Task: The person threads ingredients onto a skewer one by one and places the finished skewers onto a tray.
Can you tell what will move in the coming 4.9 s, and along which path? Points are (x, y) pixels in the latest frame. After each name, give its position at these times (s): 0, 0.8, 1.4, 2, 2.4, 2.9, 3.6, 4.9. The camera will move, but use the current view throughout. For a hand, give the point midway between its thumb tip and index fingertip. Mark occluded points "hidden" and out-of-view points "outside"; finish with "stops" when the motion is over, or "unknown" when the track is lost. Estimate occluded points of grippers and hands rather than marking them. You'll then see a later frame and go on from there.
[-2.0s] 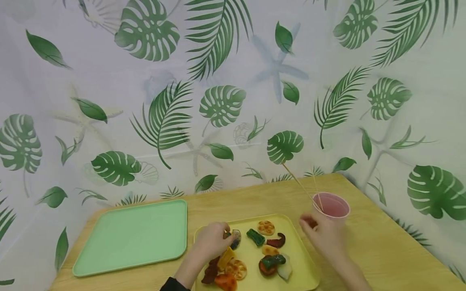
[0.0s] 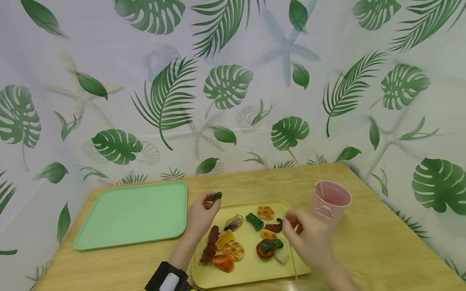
green pepper piece: (217, 196) (218, 200) (213, 206) (213, 207) (208, 202) (208, 200) (208, 197) (237, 214)
wooden skewer: (291, 249) (246, 237) (244, 244) (246, 244) (244, 243) (243, 235) (233, 222) (231, 208)
left hand: (228, 193) (222, 195) (220, 204) (221, 206) (216, 204) unknown
right hand: (288, 213) (247, 228) (244, 231) (240, 226) (234, 220) (232, 211) (250, 231) (250, 216)

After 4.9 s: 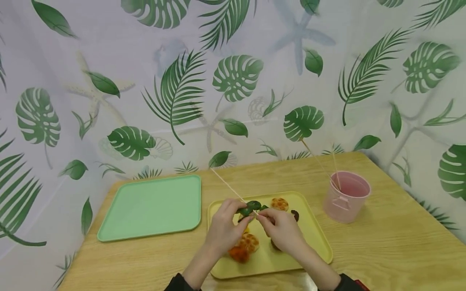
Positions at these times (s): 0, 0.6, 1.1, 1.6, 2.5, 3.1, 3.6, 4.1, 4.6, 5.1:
green pepper piece: (250, 208) (302, 212) (297, 222) (302, 226) (279, 242) (277, 243) (275, 244) (267, 242) (266, 229) (274, 222)
grey and yellow fish piece: (248, 214) (248, 214) (252, 215) (245, 206) (214, 201) (216, 199) (215, 202) (233, 208) (252, 214) (262, 212)
wooden skewer: (244, 201) (294, 201) (288, 212) (292, 216) (262, 234) (262, 234) (259, 234) (257, 233) (258, 221) (264, 213)
left hand: (255, 206) (254, 207) (252, 214) (249, 205) (221, 200) (223, 199) (224, 200) (239, 205) (259, 212) (247, 208)
right hand: (263, 210) (311, 216) (307, 226) (309, 230) (290, 245) (289, 245) (285, 242) (279, 243) (277, 232) (284, 226)

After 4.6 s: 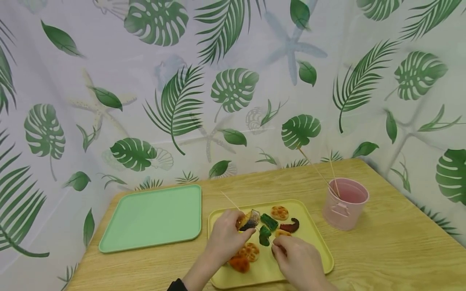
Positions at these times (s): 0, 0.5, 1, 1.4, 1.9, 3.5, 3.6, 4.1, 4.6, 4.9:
green pepper piece: (265, 236) (273, 228) (304, 241) (303, 251) (300, 251) (282, 255) (280, 253) (276, 249) (272, 244) (269, 236)
grey and yellow fish piece: (249, 220) (260, 218) (289, 229) (288, 239) (286, 240) (268, 243) (266, 241) (261, 237) (258, 231) (255, 224)
yellow pepper piece: (237, 240) (237, 240) (237, 240) (242, 236) (242, 238) (226, 203) (226, 203) (225, 202) (230, 202) (236, 205)
wooden skewer: (257, 228) (262, 220) (292, 231) (291, 240) (288, 240) (269, 243) (268, 242) (265, 240) (262, 234) (259, 226)
left hand: (257, 218) (246, 215) (237, 226) (244, 234) (244, 237) (232, 201) (232, 201) (230, 201) (237, 202) (242, 205)
right hand: (275, 239) (283, 232) (312, 243) (313, 253) (310, 254) (291, 254) (290, 254) (286, 251) (282, 246) (280, 237)

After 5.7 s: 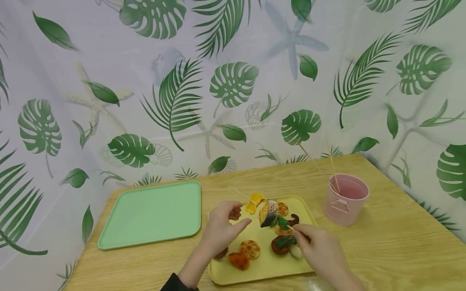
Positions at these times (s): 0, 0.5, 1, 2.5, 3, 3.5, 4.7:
green pepper piece: (283, 223) (320, 238) (319, 243) (296, 256) (294, 255) (287, 250) (278, 247)
grey and yellow fish piece: (269, 213) (303, 225) (302, 231) (280, 244) (279, 244) (272, 239) (263, 234)
yellow pepper piece: (254, 203) (287, 213) (286, 217) (264, 232) (263, 232) (257, 228) (250, 222)
grilled lotus root slice: (250, 249) (250, 249) (254, 250) (227, 206) (228, 208) (226, 208) (236, 212)
wooden skewer: (272, 215) (305, 226) (304, 232) (281, 245) (280, 245) (274, 240) (266, 236)
left hand: (254, 208) (261, 240) (255, 243) (236, 203) (237, 204) (236, 203) (244, 207)
right hand: (294, 224) (328, 237) (328, 244) (304, 252) (304, 253) (299, 250) (287, 247)

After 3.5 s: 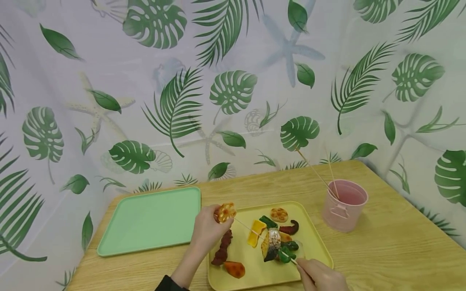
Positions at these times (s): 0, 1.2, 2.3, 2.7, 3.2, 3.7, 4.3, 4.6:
green pepper piece: (286, 255) (277, 252) (227, 251) (184, 218) (175, 217) (174, 222) stops
grey and yellow fish piece: (271, 244) (263, 239) (221, 236) (183, 207) (177, 209) stops
yellow pepper piece: (256, 233) (249, 227) (215, 224) (180, 199) (176, 203) stops
grilled lotus root slice: (226, 213) (235, 217) (207, 213) (174, 192) stops
wooden skewer: (273, 245) (265, 241) (226, 247) (185, 215) (176, 215) (174, 220) stops
left hand: (235, 208) (244, 213) (216, 209) (177, 214) (164, 237) (203, 239) (232, 244) (232, 243)
right hand: (298, 256) (286, 253) (240, 261) (198, 228) (189, 224) (212, 208) (299, 214) (323, 199)

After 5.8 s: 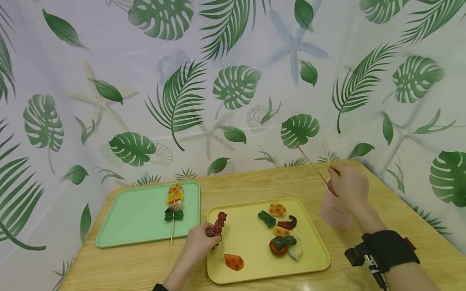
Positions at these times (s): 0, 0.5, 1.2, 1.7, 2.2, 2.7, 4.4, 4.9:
dark red meat strip: (218, 226) (217, 220) (215, 208) (215, 207) (218, 207) (220, 209) (229, 211) (237, 213)
wooden skewer: (330, 165) (344, 155) (260, 246) (243, 257) (243, 258) (244, 259) hidden (237, 236)
left hand: (228, 227) (228, 218) (225, 204) (225, 205) (225, 206) (228, 207) (233, 209) (240, 215)
right hand: (329, 166) (338, 153) (261, 237) (246, 250) stops

